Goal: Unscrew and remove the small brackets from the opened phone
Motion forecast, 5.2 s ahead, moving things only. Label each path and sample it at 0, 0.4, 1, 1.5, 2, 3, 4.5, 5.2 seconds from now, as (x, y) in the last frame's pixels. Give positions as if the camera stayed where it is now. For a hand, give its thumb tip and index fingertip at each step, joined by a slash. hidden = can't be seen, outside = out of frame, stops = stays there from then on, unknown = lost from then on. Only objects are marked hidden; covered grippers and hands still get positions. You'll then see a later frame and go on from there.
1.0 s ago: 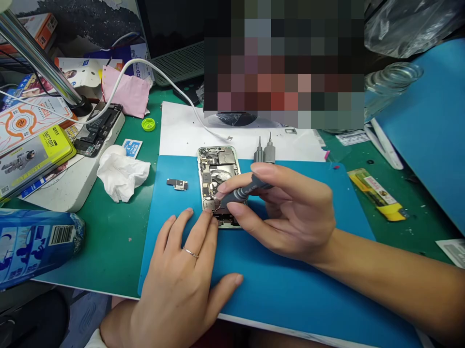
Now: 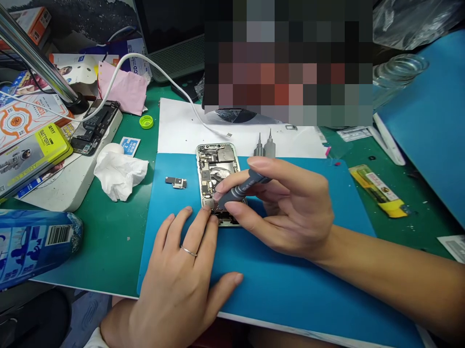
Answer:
gray precision screwdriver: (244, 188) (243, 189) (250, 197) (253, 198) (253, 199) (265, 183) (270, 181) (260, 184)
left hand: (238, 269)/(218, 217) (238, 269)/(220, 219) (236, 268)/(220, 219) (238, 270)/(223, 221) (236, 269)/(222, 223) (237, 271)/(220, 219) (227, 265)/(221, 218) (203, 258)/(199, 220)
right hand: (228, 206)/(253, 164) (228, 208)/(253, 168) (232, 211)/(278, 171) (235, 211)/(280, 169) (233, 214)/(278, 172) (240, 201)/(302, 151) (245, 198)/(303, 141) (238, 198)/(284, 155)

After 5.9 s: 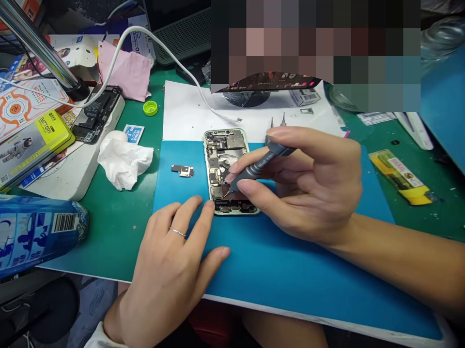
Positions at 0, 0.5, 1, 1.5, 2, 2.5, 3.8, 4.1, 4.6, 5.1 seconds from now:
gray precision screwdriver: (256, 167) hidden hidden hidden (286, 152) (287, 150) (308, 196) (307, 196) (338, 197) (340, 200)
left hand: (224, 246)/(214, 203) (230, 239)/(228, 203) (229, 238)/(227, 202) (229, 236)/(225, 199) (209, 222)/(191, 188) (212, 224)/(194, 184) (197, 213)/(197, 199) (191, 209)/(196, 202) (201, 214)/(196, 201) (177, 205)/(184, 202)
right hand: (236, 188)/(279, 137) (242, 185)/(293, 129) (240, 185)/(274, 132) (244, 186)/(299, 124) (240, 176)/(272, 127) (241, 176)/(273, 124) (310, 188)/(289, 183) (311, 189)/(289, 181) (323, 187)/(303, 191) (327, 186)/(312, 194)

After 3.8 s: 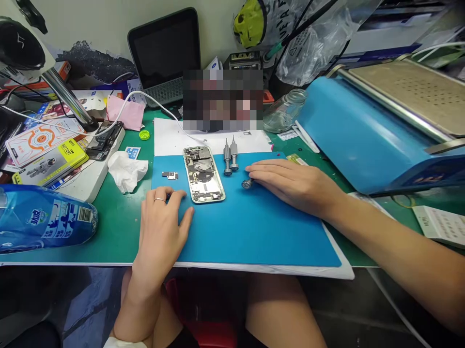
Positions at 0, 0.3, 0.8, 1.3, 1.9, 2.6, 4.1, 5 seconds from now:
gray precision screwdriver: (248, 182) (248, 182) (265, 181) stops
silver precision screwdriver: (234, 153) (234, 153) (234, 153) (234, 153) (234, 153) (236, 156) (253, 157) (265, 143)
left hand: (186, 205)/(185, 196) (181, 201)/(184, 197) (188, 205)/(184, 197) (170, 201)/(175, 198) (213, 221)/(211, 210) (224, 225)/(217, 199) (227, 225)/(214, 196) (232, 226)/(213, 198)
right hand: (259, 182)/(244, 179) (259, 183)/(244, 178) (266, 180)/(255, 184) (267, 179)/(259, 185) (247, 153)/(236, 156) (241, 162)/(235, 169) (244, 158)/(239, 154) (254, 152)/(248, 142)

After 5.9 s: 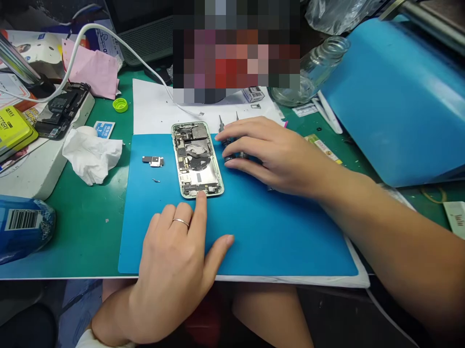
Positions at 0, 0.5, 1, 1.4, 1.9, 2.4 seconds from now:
gray precision screwdriver: (270, 186) (270, 186) (270, 186) (270, 186) (248, 150) (226, 137)
dark gray precision screwdriver: (225, 137) (268, 130) (400, 98) (277, 149) (270, 137) (248, 156)
right hand: (228, 161)/(224, 162) (321, 101)/(284, 108) (329, 102)/(309, 99) (255, 158)/(257, 159) (245, 139)/(237, 133) (233, 163)/(223, 154)

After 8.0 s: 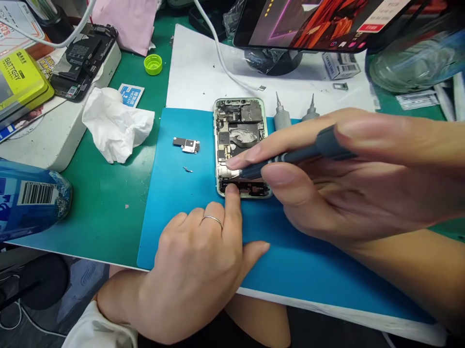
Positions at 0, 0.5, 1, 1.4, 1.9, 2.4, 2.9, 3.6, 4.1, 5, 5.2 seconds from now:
dark gray precision screwdriver: (294, 157) (297, 158) (301, 159) (304, 159) (314, 147) (314, 167) (295, 157) (290, 145) (301, 141) (300, 154) (299, 146)
left hand: (261, 242)/(233, 186) (261, 242)/(233, 186) (268, 244)/(235, 187) (273, 243)/(234, 192) (268, 237)/(236, 192) (259, 231)/(234, 190) (267, 236)/(240, 196) (266, 236)/(243, 195) (275, 236)/(246, 193) (270, 231)/(245, 195) (272, 232)/(249, 192)

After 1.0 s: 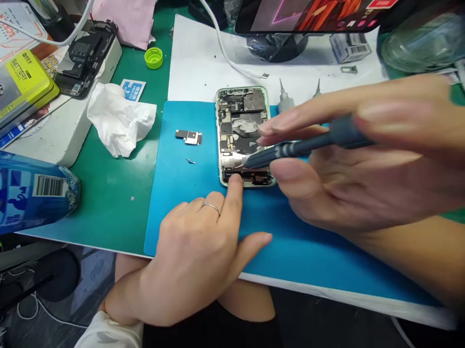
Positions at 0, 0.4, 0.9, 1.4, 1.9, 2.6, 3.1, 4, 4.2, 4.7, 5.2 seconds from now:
dark gray precision screwdriver: (297, 140) (299, 140) (309, 128) (308, 146) (291, 139) (287, 128) (296, 123) (296, 135) (295, 128) (293, 133) (296, 132)
left hand: (272, 230)/(238, 177) (276, 229)/(237, 182) (272, 224)/(239, 182) (262, 218)/(237, 180) (270, 223)/(243, 185) (268, 223)/(246, 185) (278, 222)/(249, 183) (273, 217)/(249, 184) (274, 219)/(252, 181) (276, 215)/(241, 181) (281, 220)/(243, 181)

